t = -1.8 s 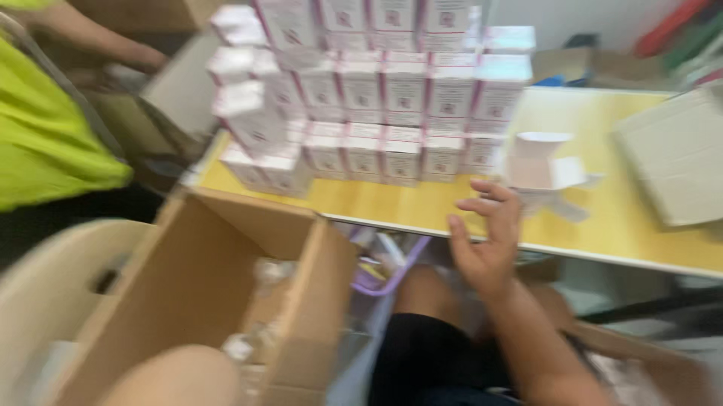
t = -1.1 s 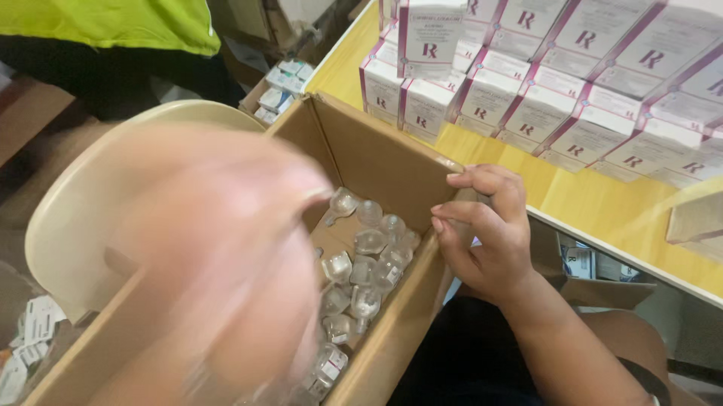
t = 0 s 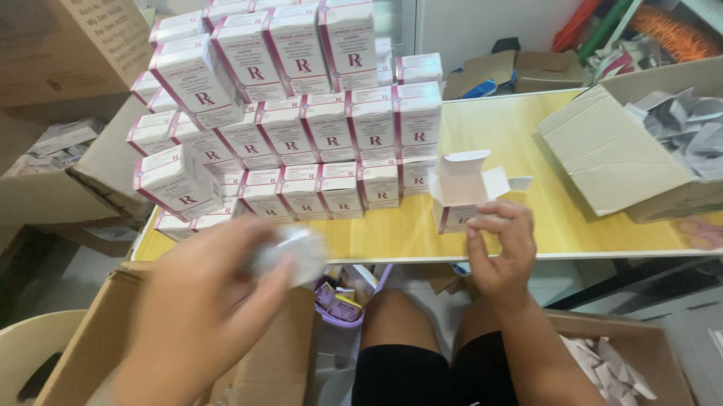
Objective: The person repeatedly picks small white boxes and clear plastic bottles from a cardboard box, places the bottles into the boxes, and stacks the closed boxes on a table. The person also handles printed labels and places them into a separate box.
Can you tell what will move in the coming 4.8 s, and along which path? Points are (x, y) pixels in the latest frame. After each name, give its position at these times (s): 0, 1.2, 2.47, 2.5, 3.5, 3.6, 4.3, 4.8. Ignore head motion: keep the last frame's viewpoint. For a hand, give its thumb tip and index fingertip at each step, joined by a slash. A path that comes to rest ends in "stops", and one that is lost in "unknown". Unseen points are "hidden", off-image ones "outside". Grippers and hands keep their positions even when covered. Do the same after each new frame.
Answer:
small white and pink Rx medicine box: (461, 203) (461, 203) (455, 216) (455, 216) (454, 211) (456, 211) (458, 215) (461, 223)
left hand: (278, 274)/(263, 238) (461, 197)/(458, 189) (462, 229)/(446, 200) (461, 229)/(446, 200) (460, 228)/(428, 188) (459, 226)/(432, 185) (465, 222)/(462, 187) (461, 222)/(477, 201)
right hand: (470, 226)/(474, 220) (478, 217)/(491, 189) (475, 189)/(484, 177) (474, 186)/(488, 172) (501, 207)/(517, 183) (489, 222)/(503, 197) (495, 217)/(499, 201) (494, 217)/(497, 201)

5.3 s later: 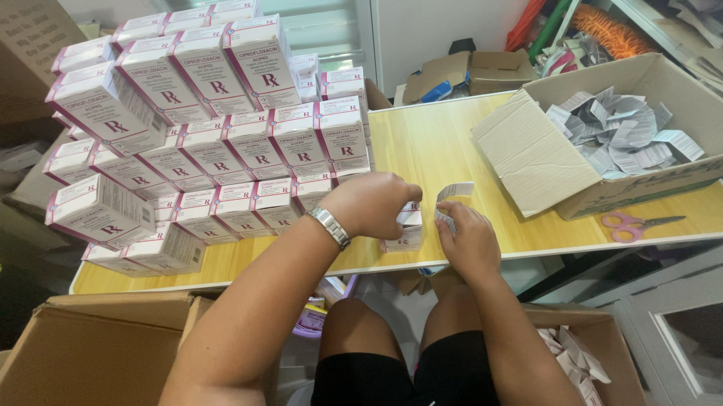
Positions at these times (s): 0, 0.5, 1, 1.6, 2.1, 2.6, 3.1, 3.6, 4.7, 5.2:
small white and pink Rx medicine box: (406, 229) (403, 241) (406, 232) (410, 220) (414, 217) (411, 233) (407, 239) (400, 241) (401, 243) (409, 240)
folded printed paper leaflet: (450, 198) (452, 194) (435, 209) (437, 200) (438, 196) (445, 192) (412, 225) (397, 222) (394, 230) (405, 223)
left hand: (394, 230)/(410, 205) (403, 206)/(423, 194) (418, 208)/(428, 189) (404, 174)/(413, 173) (417, 236)/(409, 204) (407, 245)/(381, 224) (406, 243)/(383, 230) (402, 244)/(392, 212) (408, 244)/(374, 187) (406, 246)/(387, 211)
right hand: (438, 222)/(441, 207) (442, 220)/(437, 207) (427, 216)/(432, 207) (416, 237)/(436, 207) (419, 237)/(438, 202) (449, 203)/(454, 190) (402, 209)/(403, 203) (412, 246)/(385, 207) (392, 217)/(377, 207) (397, 202)/(397, 198)

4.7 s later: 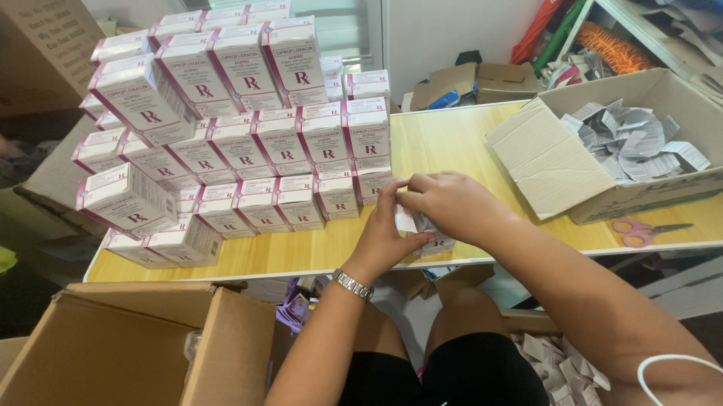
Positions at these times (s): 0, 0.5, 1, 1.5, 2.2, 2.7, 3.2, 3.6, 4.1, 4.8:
small white and pink Rx medicine box: (427, 235) (435, 232) (435, 229) (433, 228) (435, 229) (428, 222) (430, 219) (428, 219) (426, 217) (173, 183)
folded printed paper leaflet: (423, 221) (431, 216) (435, 206) (430, 210) (434, 207) hidden hidden hidden hidden hidden
left hand: (434, 236)/(403, 179) (431, 237)/(415, 203) (435, 238)/(415, 204) (434, 238)/(415, 204) (431, 241)/(419, 225) (433, 236)/(409, 204) (430, 232)/(399, 192) (429, 232)/(410, 194) (439, 241)/(412, 203) (200, 199)/(153, 188)
right hand: (420, 209)/(406, 199) (424, 195)/(424, 192) (476, 225)/(457, 216) (443, 220)/(441, 215) (451, 219)/(448, 212) (446, 198)/(441, 182) (443, 208)/(432, 204) (437, 214)/(433, 214) (434, 227)/(427, 212) (374, 253)/(373, 248)

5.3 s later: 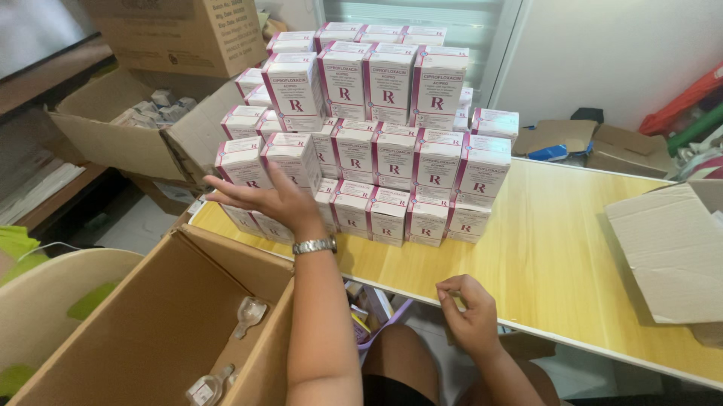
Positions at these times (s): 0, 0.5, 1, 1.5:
left hand: (267, 166)/(211, 181) (270, 165)/(235, 164) outside outside
right hand: (443, 290)/(443, 287) (445, 288)/(445, 283) outside outside

